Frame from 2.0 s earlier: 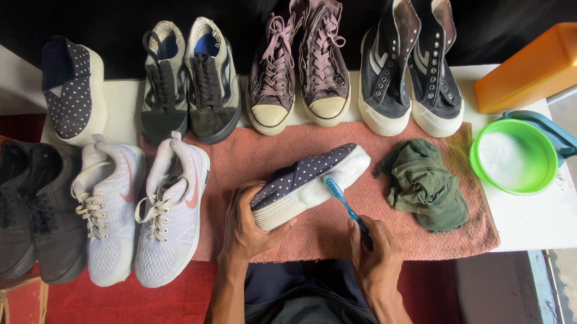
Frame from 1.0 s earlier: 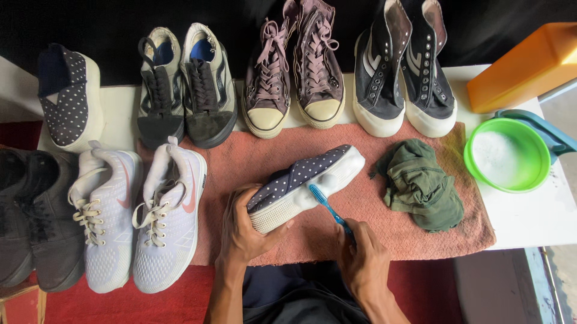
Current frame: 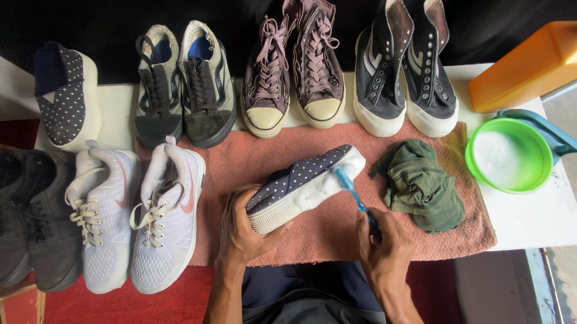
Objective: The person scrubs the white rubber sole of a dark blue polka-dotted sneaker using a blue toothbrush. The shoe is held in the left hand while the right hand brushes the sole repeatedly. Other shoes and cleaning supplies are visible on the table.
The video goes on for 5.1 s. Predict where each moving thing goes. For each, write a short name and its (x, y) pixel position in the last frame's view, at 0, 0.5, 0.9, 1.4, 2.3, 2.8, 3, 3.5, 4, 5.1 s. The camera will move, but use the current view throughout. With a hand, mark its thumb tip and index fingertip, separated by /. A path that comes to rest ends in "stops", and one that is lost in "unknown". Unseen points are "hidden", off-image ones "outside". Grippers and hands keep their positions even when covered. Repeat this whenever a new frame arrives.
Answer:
blue toothbrush: (361, 205) (349, 209) (359, 210) (328, 220) (343, 212) (365, 204) (367, 203) (360, 204) (344, 214) (343, 215)
right hand: (360, 216)/(366, 214) (351, 222)/(354, 217) (359, 221)/(363, 219) (333, 233)/(336, 229) (348, 225)/(348, 219) (366, 217)/(367, 214) (367, 214)/(369, 211) (363, 216)/(362, 211) (346, 226)/(346, 221) (347, 230)/(347, 222)

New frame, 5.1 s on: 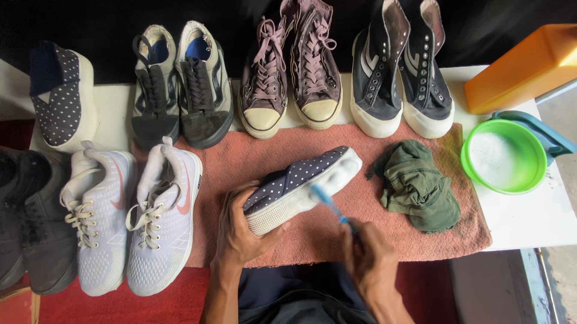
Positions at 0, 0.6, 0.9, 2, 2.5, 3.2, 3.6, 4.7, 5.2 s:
blue toothbrush: (340, 216) (337, 220) (341, 214) (338, 212) (330, 217) (335, 215) (344, 212) (321, 221) (324, 212)
right hand: (344, 231)/(344, 222) (340, 236)/(341, 226) (343, 229)/(346, 220) (349, 218)/(353, 214) (340, 227)/(341, 216) (340, 229)/(342, 221) (346, 223)/(348, 216) (333, 240)/(329, 224) (343, 216)/(339, 210)

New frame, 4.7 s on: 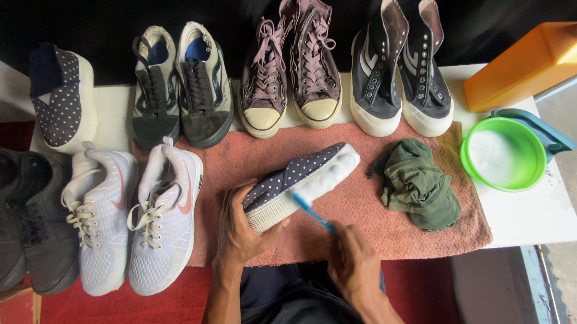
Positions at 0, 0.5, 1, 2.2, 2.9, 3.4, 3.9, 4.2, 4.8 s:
blue toothbrush: (322, 221) (325, 211) (370, 183) (371, 196) (358, 206) (352, 217) (364, 202) (358, 205) (351, 210)
right hand: (334, 239)/(330, 223) (344, 215)/(340, 209) (376, 190)/(375, 183) (377, 209)/(374, 202) (364, 220)/(360, 209) (358, 232)/(355, 218) (369, 215)/(368, 203) (365, 223)/(363, 209) (354, 228)/(356, 213)

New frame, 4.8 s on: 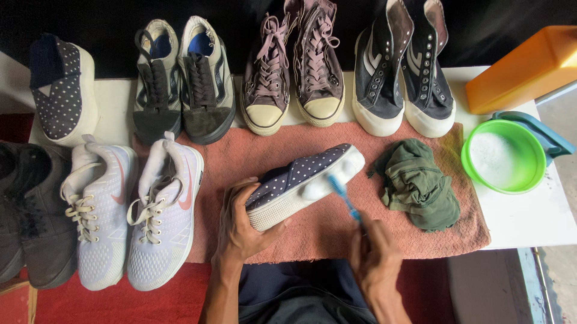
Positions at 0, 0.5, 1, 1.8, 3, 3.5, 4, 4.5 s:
blue toothbrush: (352, 209) (357, 211) (324, 220) (321, 225) (313, 225) (325, 218) (327, 221) (310, 227)
right hand: (354, 227)/(356, 211) (360, 225)/(362, 213) (332, 238)/(331, 220) (327, 246)/(327, 227) (320, 246)/(318, 229) (332, 239)/(332, 223) (334, 243)/(333, 225) (318, 247)/(318, 230)

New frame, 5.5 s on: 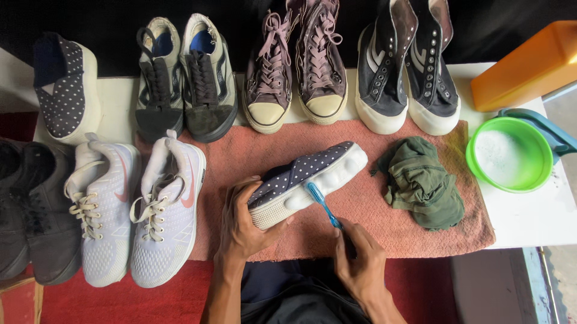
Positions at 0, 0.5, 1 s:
blue toothbrush: (331, 216) (323, 223) (353, 211)
right hand: (337, 234)/(337, 220) (329, 240)/(326, 226) (354, 225)/(355, 213)

